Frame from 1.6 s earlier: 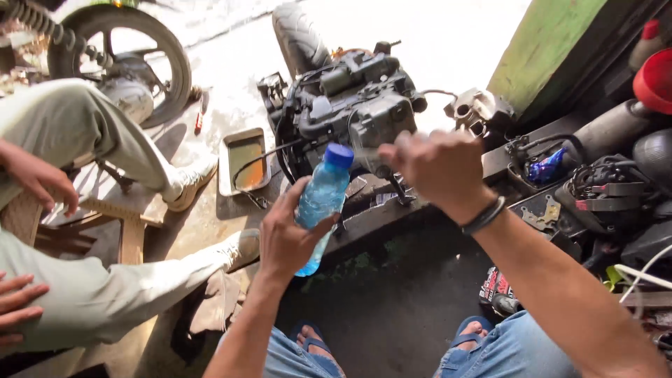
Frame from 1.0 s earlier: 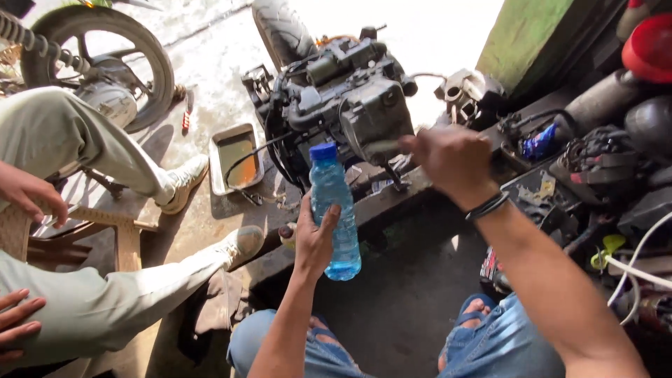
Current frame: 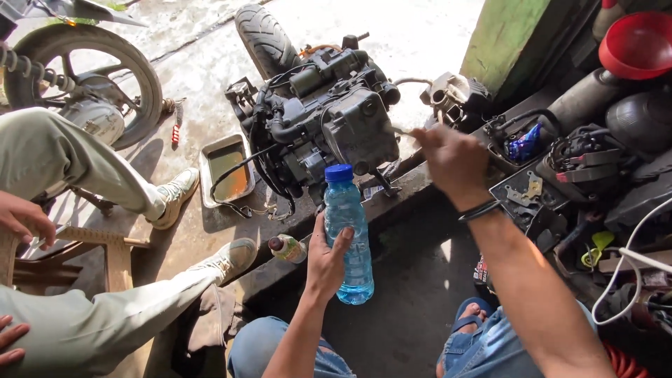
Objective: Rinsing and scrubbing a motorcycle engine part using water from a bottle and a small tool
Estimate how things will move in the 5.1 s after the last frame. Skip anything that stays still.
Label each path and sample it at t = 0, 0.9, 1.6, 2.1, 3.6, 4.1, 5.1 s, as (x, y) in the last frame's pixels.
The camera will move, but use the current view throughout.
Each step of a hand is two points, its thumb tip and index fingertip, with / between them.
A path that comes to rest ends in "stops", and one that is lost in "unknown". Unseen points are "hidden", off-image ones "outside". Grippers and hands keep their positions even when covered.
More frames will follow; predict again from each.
blue plastic water bottle: (349, 235) (379, 257) (269, 161) (274, 143) (310, 168) (297, 188) (289, 213)
grey-white toothbrush: (410, 132) (398, 115) (392, 104) (394, 113) (401, 149) (397, 158) (406, 161)
left hand: (359, 228)/(351, 206) (396, 238)/(384, 224) (270, 163)/(290, 117) (277, 118)/(313, 80) (310, 158)/(341, 126) (298, 168)/(329, 139) (281, 196)/(311, 166)
right hand: (406, 136)/(423, 152) (408, 120)/(436, 127) (397, 104)/(421, 106) (401, 113)/(421, 118) (404, 146)/(408, 160) (406, 154)/(430, 160) (400, 158)/(444, 154)

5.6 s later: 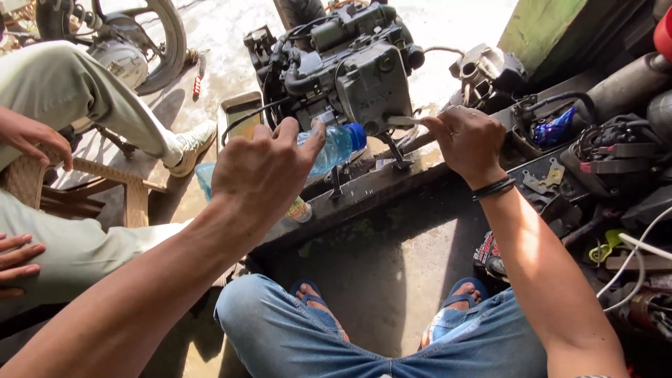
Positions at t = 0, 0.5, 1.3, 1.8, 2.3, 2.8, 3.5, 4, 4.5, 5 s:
blue plastic water bottle: (288, 158) (284, 153) (270, 162) (298, 177) (290, 171) (276, 154) (271, 168) (268, 156) (261, 132) (268, 150)
grey-white toothbrush: (416, 122) (394, 125) (371, 132) (385, 145) (376, 130) (364, 126) (375, 151) (389, 152) (404, 105) (415, 130)
left hand: (279, 145)/(319, 112) (281, 137)/(316, 107) (266, 153)/(293, 122) (305, 196)/(285, 150) (298, 199)/(278, 155) (283, 171)/(275, 126) (268, 167)/(289, 138) (268, 157)/(286, 125) (270, 126)/(286, 78) (277, 145)/(291, 104)
right hand: (415, 130)/(438, 135) (403, 122)/(428, 133) (373, 128)/(408, 132) (395, 161)/(392, 154) (384, 155)/(376, 150) (366, 145)/(359, 145) (379, 162)/(372, 158) (396, 163)/(396, 158) (416, 111)/(423, 118) (418, 129)/(434, 134)

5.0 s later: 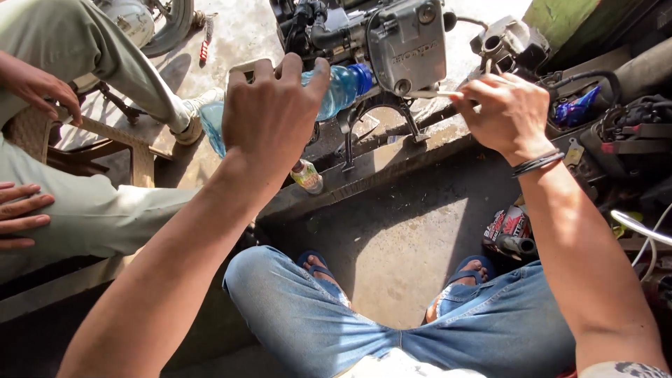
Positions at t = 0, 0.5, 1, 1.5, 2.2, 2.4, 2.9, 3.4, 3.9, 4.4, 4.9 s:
blue plastic water bottle: (292, 103) (342, 187) (337, 214) (342, 185) (340, 197) (336, 199) (345, 198) (367, 192) (351, 185) (353, 189) (340, 202)
grey-white toothbrush: (441, 94) (395, 145) (377, 165) (374, 117) (359, 137) (368, 140) (375, 120) (400, 161) (374, 127) (368, 130) (362, 144)
left hand: (301, 99)/(319, 53) (373, 182)/(337, 172) (357, 214)/(329, 194) (365, 178)/(338, 175) (360, 183)/(329, 183) (350, 182)/(322, 184) (356, 167)/(353, 176) (389, 174)/(377, 180) (374, 168)/(356, 180) (371, 174)/(352, 183) (358, 181)/(329, 193)
right hand: (445, 93)/(461, 100) (397, 145)/(391, 144) (368, 151)/(361, 160) (376, 117)/(368, 120) (366, 142)/(361, 144) (373, 142)/(368, 141) (377, 132)/(379, 128) (400, 153)/(396, 149) (381, 134)/(382, 133) (369, 130)/(366, 130) (371, 140)/(368, 138)

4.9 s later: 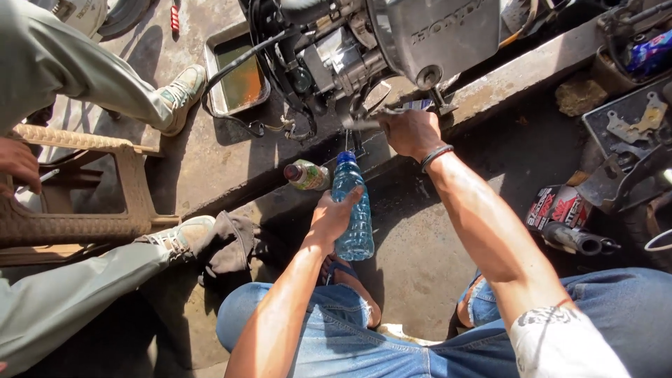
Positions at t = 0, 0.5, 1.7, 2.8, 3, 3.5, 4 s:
blue plastic water bottle: (351, 208) (386, 173) (407, 169) (403, 182) (404, 192) (384, 225) (372, 236)
grey-white toothbrush: (372, 124) (429, 90) hidden (428, 101) (416, 108) (419, 142) (424, 174)
left hand: (371, 184)/(337, 192) (407, 145)/(389, 158) (423, 143)/(389, 149) (426, 152)/(401, 160) (426, 169)/(394, 163) (390, 242)/(377, 204) (379, 246)/(379, 215)
right hand: (382, 119)/(378, 116) (419, 91)/(417, 93) (412, 101)/(409, 103) (427, 103)/(416, 113) (409, 126)/(409, 118) (410, 140)/(406, 150) (414, 176)/(405, 181)

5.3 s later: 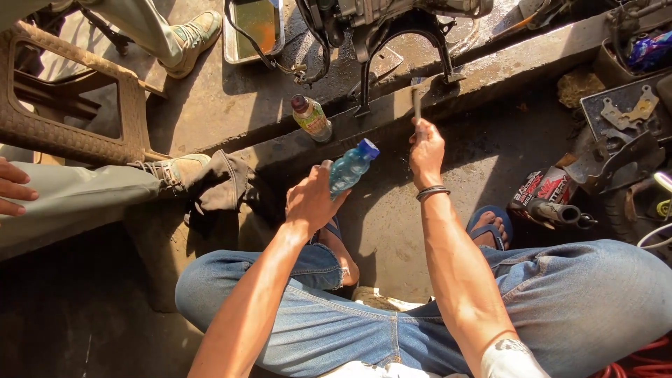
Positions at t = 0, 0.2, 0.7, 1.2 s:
blue plastic water bottle: (341, 176) (322, 178) (338, 175) (324, 185)
grey-white toothbrush: (418, 109) (406, 120) (392, 140) (374, 150)
left hand: (348, 192)/(328, 161) (337, 190)/(312, 162) (353, 177)/(329, 160) (341, 180)/(308, 170)
right hand: (425, 126)/(418, 120) (419, 125)/(416, 121) (392, 146)/(392, 142) (373, 160)/(376, 152)

